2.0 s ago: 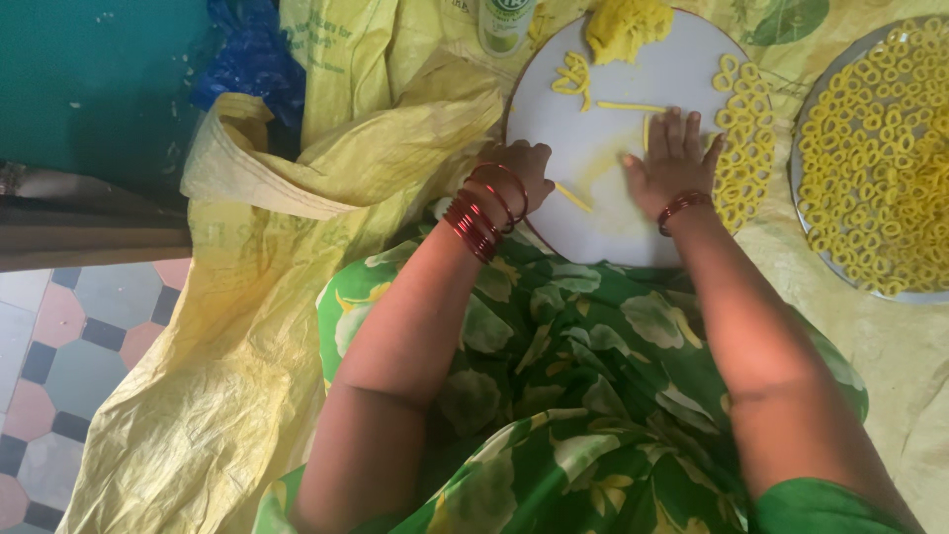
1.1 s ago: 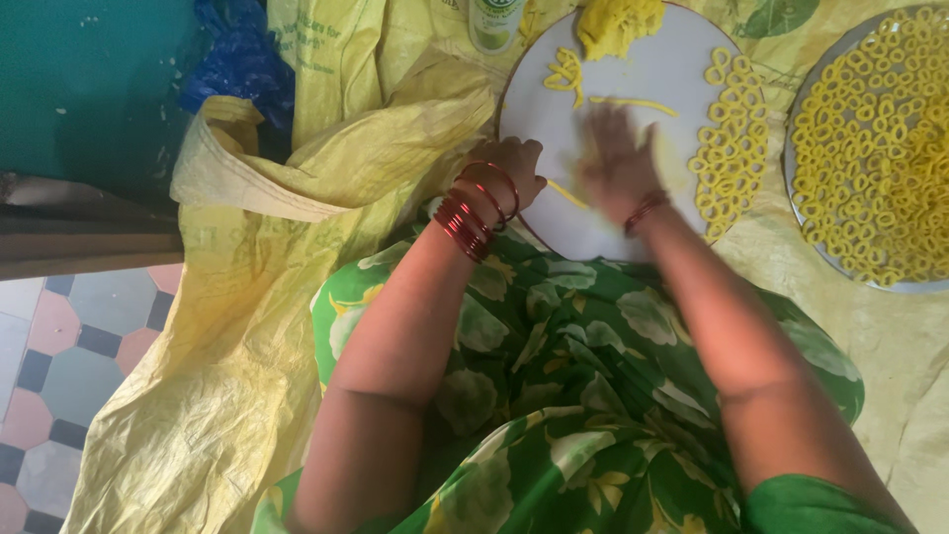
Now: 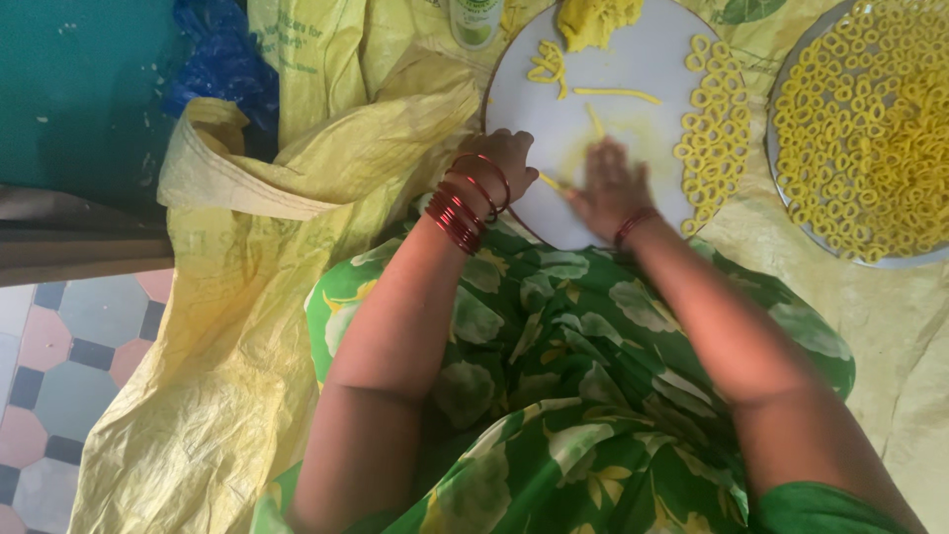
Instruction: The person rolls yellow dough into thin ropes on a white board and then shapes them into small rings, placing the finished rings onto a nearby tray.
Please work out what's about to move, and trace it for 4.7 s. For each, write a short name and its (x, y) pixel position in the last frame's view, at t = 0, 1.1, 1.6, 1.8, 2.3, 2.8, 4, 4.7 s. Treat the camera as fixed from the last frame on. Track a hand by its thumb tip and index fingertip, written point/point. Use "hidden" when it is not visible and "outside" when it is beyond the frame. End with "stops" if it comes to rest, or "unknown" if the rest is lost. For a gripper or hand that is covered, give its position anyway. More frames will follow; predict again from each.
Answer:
long yellow dough rope: (599, 133) (609, 132) (619, 131) (584, 145) (602, 137) (610, 130) (617, 167) (591, 176)
left hand: (534, 174)/(521, 146) (534, 175)/(521, 146) (533, 176)/(520, 148) (534, 174)/(521, 146) (533, 174)/(520, 146) (533, 175)/(519, 147) (591, 174)/(612, 161) (588, 176)/(589, 182)
right hand: (566, 192)/(594, 145) (576, 184)/(612, 141) (594, 170)/(637, 129) (545, 208)/(574, 163) (564, 192)/(597, 151) (676, 125)/(686, 116) (636, 157)/(625, 162) (604, 187)/(598, 170)

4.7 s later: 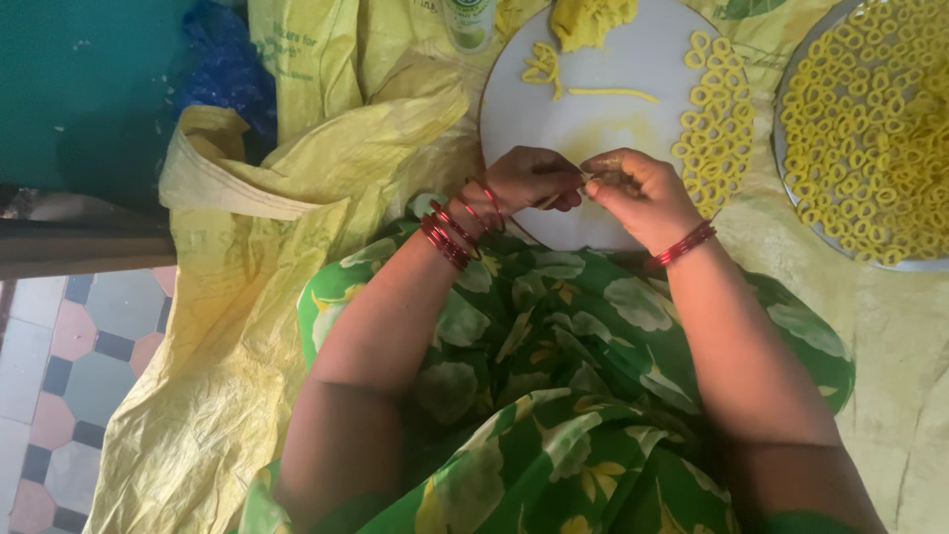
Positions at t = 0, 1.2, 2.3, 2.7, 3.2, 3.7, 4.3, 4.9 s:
left hand: (575, 178)/(578, 185) (559, 152)/(576, 151) (567, 168)/(572, 160) (566, 174)/(570, 168) (567, 161)/(574, 159) (570, 170)/(573, 168) (567, 161)/(576, 162) (570, 172)/(574, 167)
right hand: (590, 189)/(585, 172) (584, 174)/(587, 155) (587, 171)/(589, 160) (586, 180)/(588, 169) (597, 168)/(593, 166) (589, 176)/(590, 168) (594, 172)/(597, 154) (610, 155)/(595, 152)

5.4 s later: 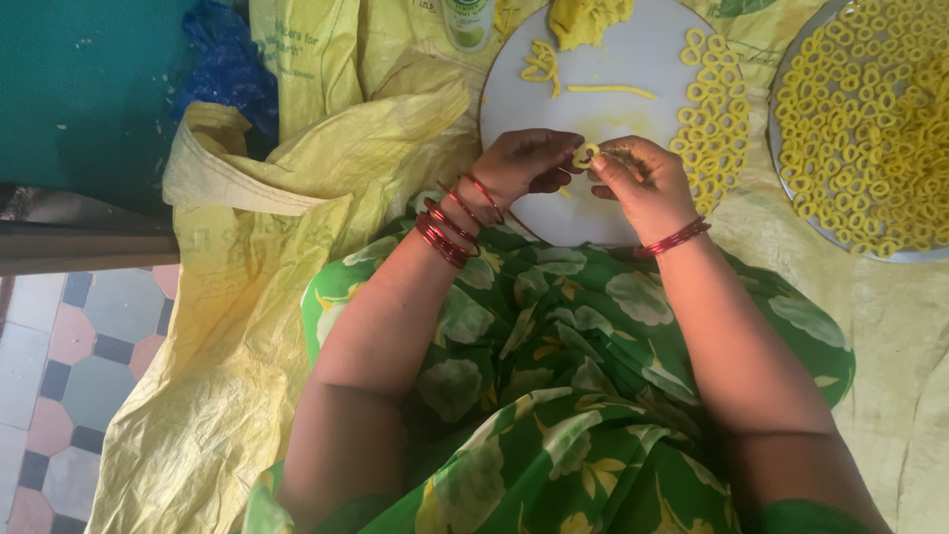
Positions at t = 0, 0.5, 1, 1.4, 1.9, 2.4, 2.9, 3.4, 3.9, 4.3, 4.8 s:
long yellow dough rope: (586, 154) (583, 155) (589, 162) (588, 162) (591, 172) (666, 134) (685, 173) stops
left hand: (563, 149)/(576, 145) (571, 157)/(573, 161) (570, 154)/(579, 160) (570, 169)/(576, 162) (569, 166)/(575, 173) (570, 146)/(581, 151) (567, 134)/(572, 133) (561, 140)/(565, 140) (557, 143)/(562, 140) (561, 145)/(566, 139) (546, 182)/(545, 156)
right hand: (599, 159)/(596, 156) (594, 162)/(591, 156) (604, 156)/(597, 157) (612, 155)/(595, 156) (607, 160)/(592, 164) (656, 150)/(666, 123) (685, 178)/(691, 168) (688, 156)/(692, 151) (617, 184)/(611, 177) (622, 173)/(620, 170) (570, 196)/(577, 191)

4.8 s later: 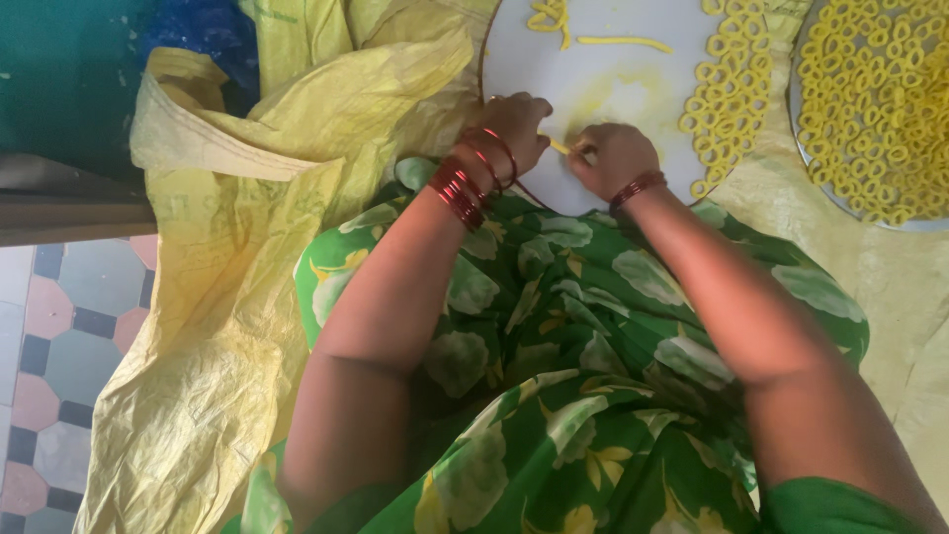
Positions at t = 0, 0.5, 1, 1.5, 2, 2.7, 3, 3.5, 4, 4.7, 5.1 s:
short yellow dough rope: (562, 148) (588, 135) (612, 124) (610, 136) (624, 129) (643, 119) (648, 114) (655, 107) hidden hidden (643, 97)
left hand: (545, 140)/(545, 111) (559, 147)/(564, 137) (567, 114)/(564, 107) (567, 113)/(563, 100) stops
right hand: (571, 155)/(578, 150) (602, 127)/(597, 118) (619, 127)/(613, 122) (631, 144)/(645, 95) (575, 181)/(606, 126) (623, 138)/(668, 84) (552, 189)/(579, 130) (688, 111)/(722, 56) (598, 137)/(635, 82) (565, 161)/(594, 106) (620, 125)/(660, 75)

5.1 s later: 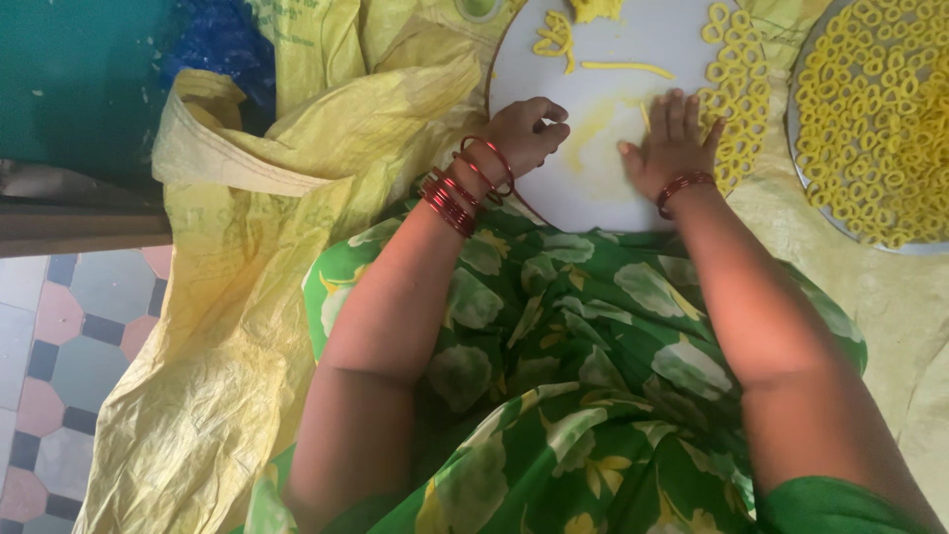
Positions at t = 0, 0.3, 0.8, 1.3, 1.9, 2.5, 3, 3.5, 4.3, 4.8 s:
short yellow dough rope: (645, 116) (610, 127) (615, 131) (608, 132) (600, 132) (601, 126) hidden hidden hidden (623, 126)
left hand: (565, 131)/(562, 119) (566, 130)/(563, 119) (566, 127)/(563, 116) (567, 128)/(563, 117) (564, 129)/(560, 116) (576, 119)/(555, 104) (573, 107)/(558, 107) (545, 172)/(528, 149) stops
right hand: (622, 143)/(661, 95) (607, 144)/(624, 99) (589, 175)/(630, 125) (577, 186)/(614, 136) (569, 197)/(602, 145) (579, 191)/(609, 137) (569, 178)/(584, 123) (580, 172)/(590, 118) (583, 170)/(595, 118) (663, 132)/(665, 119)

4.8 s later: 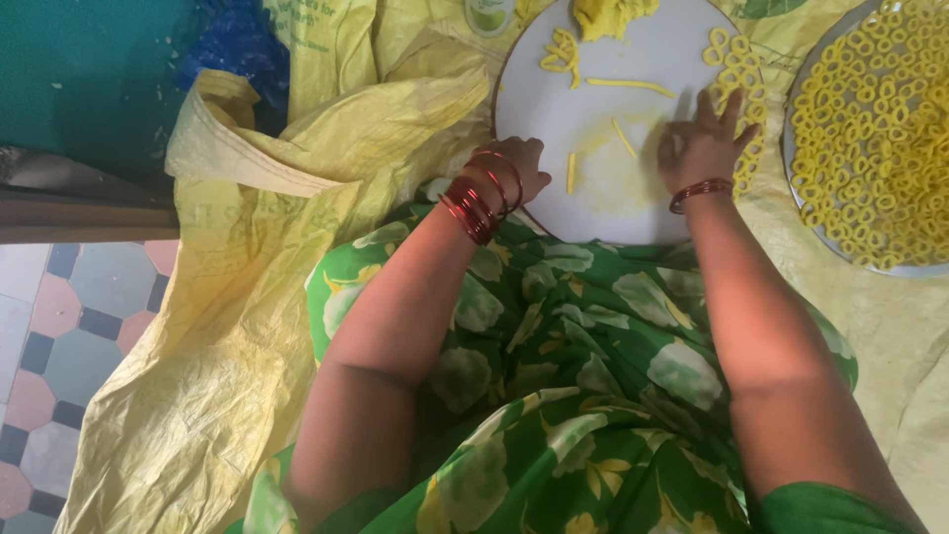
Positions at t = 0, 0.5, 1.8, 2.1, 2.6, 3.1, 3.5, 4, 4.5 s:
short yellow dough rope: (624, 138) (627, 139) (599, 133) stops
left hand: (547, 179)/(529, 158) (579, 167)/(573, 169) (585, 119)/(594, 111) (590, 126)/(599, 119) (593, 134)/(600, 129) (593, 139)/(595, 143) (592, 138)/(596, 141) (590, 129)/(592, 136) (590, 130)/(594, 134)
right hand: (664, 146)/(665, 133) (633, 146)/(640, 142) (624, 143)/(623, 128) (622, 140)/(627, 118) (620, 140)/(620, 124) (612, 143)/(605, 129) (608, 145)/(614, 131) stops

